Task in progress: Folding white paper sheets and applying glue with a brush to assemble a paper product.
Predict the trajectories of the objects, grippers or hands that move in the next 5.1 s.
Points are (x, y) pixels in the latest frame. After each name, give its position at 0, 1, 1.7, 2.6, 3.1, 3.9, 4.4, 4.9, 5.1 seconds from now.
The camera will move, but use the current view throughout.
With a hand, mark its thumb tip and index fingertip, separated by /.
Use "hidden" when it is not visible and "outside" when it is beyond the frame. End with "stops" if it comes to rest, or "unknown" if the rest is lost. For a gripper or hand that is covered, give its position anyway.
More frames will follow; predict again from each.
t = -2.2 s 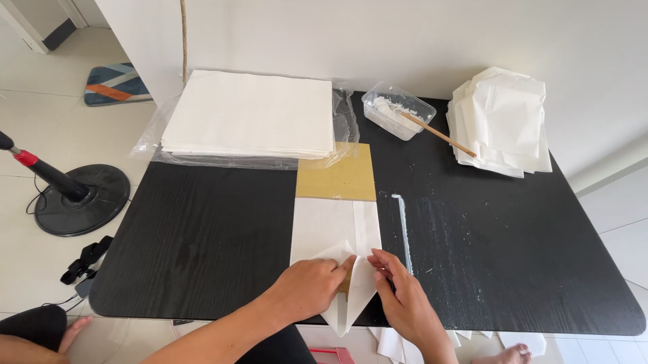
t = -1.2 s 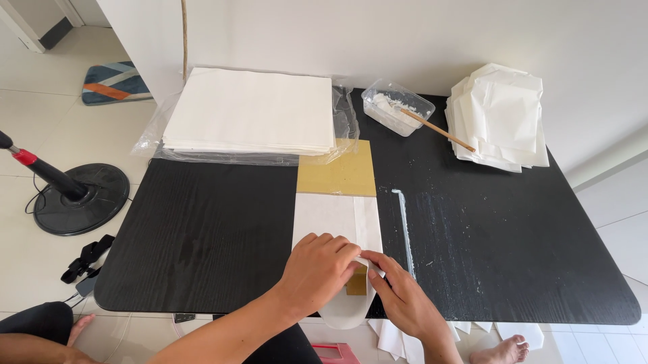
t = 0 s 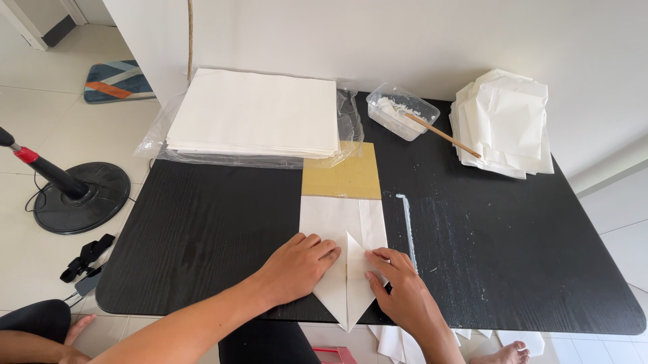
left hand: (323, 261)/(336, 250) (328, 263)/(341, 236) (328, 261)/(340, 234) (330, 261)/(342, 237) (330, 261)/(337, 235) (339, 308)/(336, 257) (340, 325)/(342, 275) (330, 323)/(338, 309) (333, 307)/(335, 302)
right hand: (371, 276)/(367, 256) (363, 265)/(350, 238) (359, 261)/(349, 233) (361, 264)/(351, 235) (356, 260)/(344, 234) (375, 290)/(368, 268) (348, 336)/(363, 272) (358, 316)/(351, 307) (356, 305)/(354, 300)

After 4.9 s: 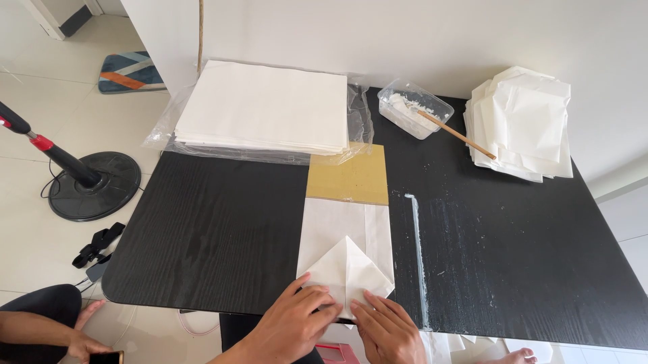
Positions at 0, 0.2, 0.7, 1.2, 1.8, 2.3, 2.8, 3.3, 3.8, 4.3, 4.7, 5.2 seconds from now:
folded white paper bag: (347, 258) (346, 256) (346, 255) (344, 257) (342, 269) (339, 271) (341, 260) (341, 257) (347, 250) stops
left hand: (331, 324)/(339, 310) (334, 308)/(336, 303) (339, 287)/(347, 273) (345, 280)/(330, 275) (318, 317)/(327, 312) (314, 327)/(319, 320) (329, 297)/(321, 256) (340, 285)/(325, 254) (328, 250)/(331, 250) (334, 260)/(337, 262) (328, 283)/(343, 277) (336, 328)/(345, 276)
right hand: (359, 318)/(352, 309) (358, 307)/(356, 302) (357, 296)/(356, 290) (355, 305)/(356, 283) (368, 327)/(365, 323) (362, 336)/(361, 332) (349, 304)/(362, 289) (343, 289)/(361, 257) (369, 261)/(365, 245) (364, 267)/(355, 262) (366, 282)/(352, 277) (377, 316)/(350, 278)

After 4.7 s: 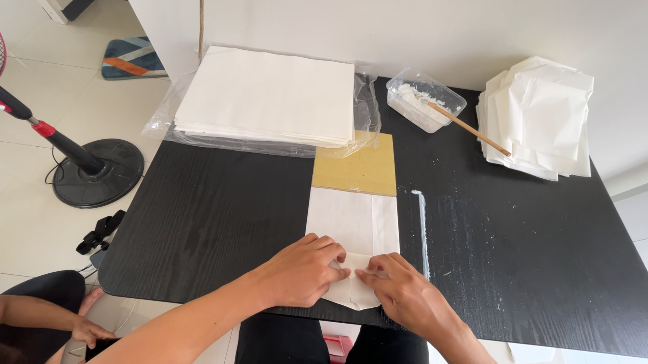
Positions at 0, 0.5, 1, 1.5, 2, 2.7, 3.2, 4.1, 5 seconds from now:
folded white paper bag: (353, 248) (354, 248) (353, 244) (356, 234) (357, 235) (356, 229) (354, 233) stops
wooden glue brush: (466, 126) (466, 126) (466, 126) (466, 126) (466, 126) (473, 105) (539, 93) (492, 103) (510, 110)
left hand: (331, 280)/(348, 275) (339, 328)/(349, 274) (349, 279)/(348, 278) (353, 265)/(349, 235) (350, 263)/(357, 238) (346, 242)/(338, 245) (347, 241)/(335, 241) (347, 235)/(339, 240) (346, 236)/(339, 241)
right hand: (371, 281)/(357, 275) (382, 316)/(355, 276) (356, 281)/(358, 267) (362, 265)/(380, 249) (465, 141)/(481, 146) (482, 101)/(475, 102) (582, 77)/(555, 91) (494, 103)/(495, 100) (526, 87)/(522, 101)

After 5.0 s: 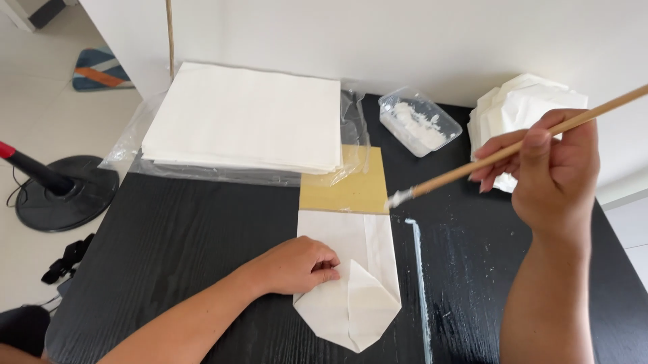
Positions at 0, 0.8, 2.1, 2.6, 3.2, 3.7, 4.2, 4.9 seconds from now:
wooden glue brush: (518, 148) (429, 238) (477, 276) (450, 258) (481, 278) (494, 283) (501, 292) (488, 295)
left hand: (337, 276)/(329, 281) (331, 272)/(332, 279) (331, 275)/(330, 283) (335, 290)/(323, 286) (335, 291)/(310, 281) stops
right hand: (540, 127)/(534, 140) (396, 251)/(401, 251) (422, 273)/(433, 264) (396, 274)/(415, 264) (421, 291)/(441, 276) (447, 286)/(464, 273) (451, 298)/(467, 278) (426, 295)/(445, 280)

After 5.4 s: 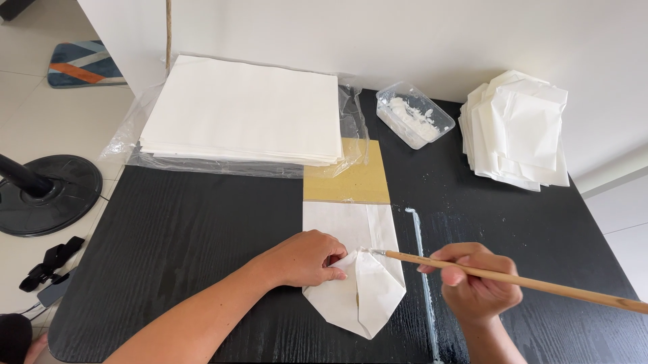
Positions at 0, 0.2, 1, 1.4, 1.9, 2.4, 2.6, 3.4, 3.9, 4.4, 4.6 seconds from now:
wooden glue brush: (504, 278) (489, 280) (492, 281) (476, 283) (474, 286) (454, 259) (467, 265) (451, 291) (446, 293) (456, 297) (469, 296)
left hand: (346, 279)/(321, 271) (345, 279)/(320, 270) (340, 284)/(330, 271) (336, 283)/(338, 268) (335, 283)/(330, 269) (335, 284)/(332, 269) (334, 285)/(329, 269) (336, 291)/(328, 259) (335, 290)/(331, 263) stops
right hand: (449, 282)/(465, 261) (430, 291)/(443, 270) (443, 285)/(457, 266) (415, 284)/(436, 266) (410, 289)/(428, 269) (425, 260)/(419, 257) (430, 260)/(430, 259) (412, 287)/(412, 279) (408, 291)/(407, 282) (416, 288)/(415, 280) (421, 289)/(422, 285)

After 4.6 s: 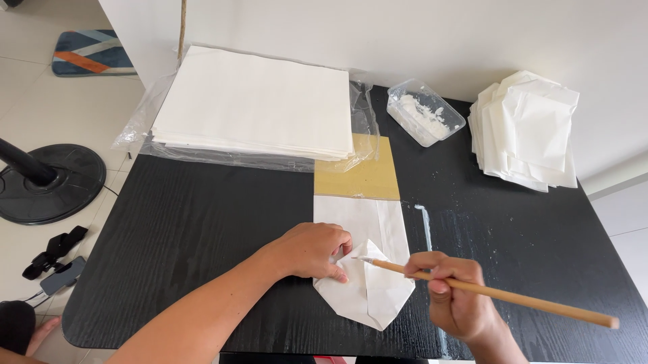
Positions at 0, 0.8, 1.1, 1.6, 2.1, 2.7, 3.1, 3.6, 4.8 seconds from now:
wooden glue brush: (482, 289) (493, 289) (510, 289) (513, 286) (519, 278) (521, 277) (502, 280) (502, 278) (515, 283)
left hand: (345, 282)/(342, 260) (345, 283)/(344, 260) (345, 283)/(345, 262) (345, 282)/(352, 255) (345, 281)/(350, 257) (345, 282)/(352, 258) (345, 282)/(352, 258) (346, 283)/(355, 258) (345, 286)/(342, 265)
right hand: (434, 282)/(434, 278) (447, 285)/(449, 277) (463, 274)/(463, 264) (465, 269)/(464, 263) (486, 273)/(485, 265) (480, 276)/(476, 269) (462, 279)/(460, 272) (456, 271)/(454, 265) (473, 279)/(468, 272)

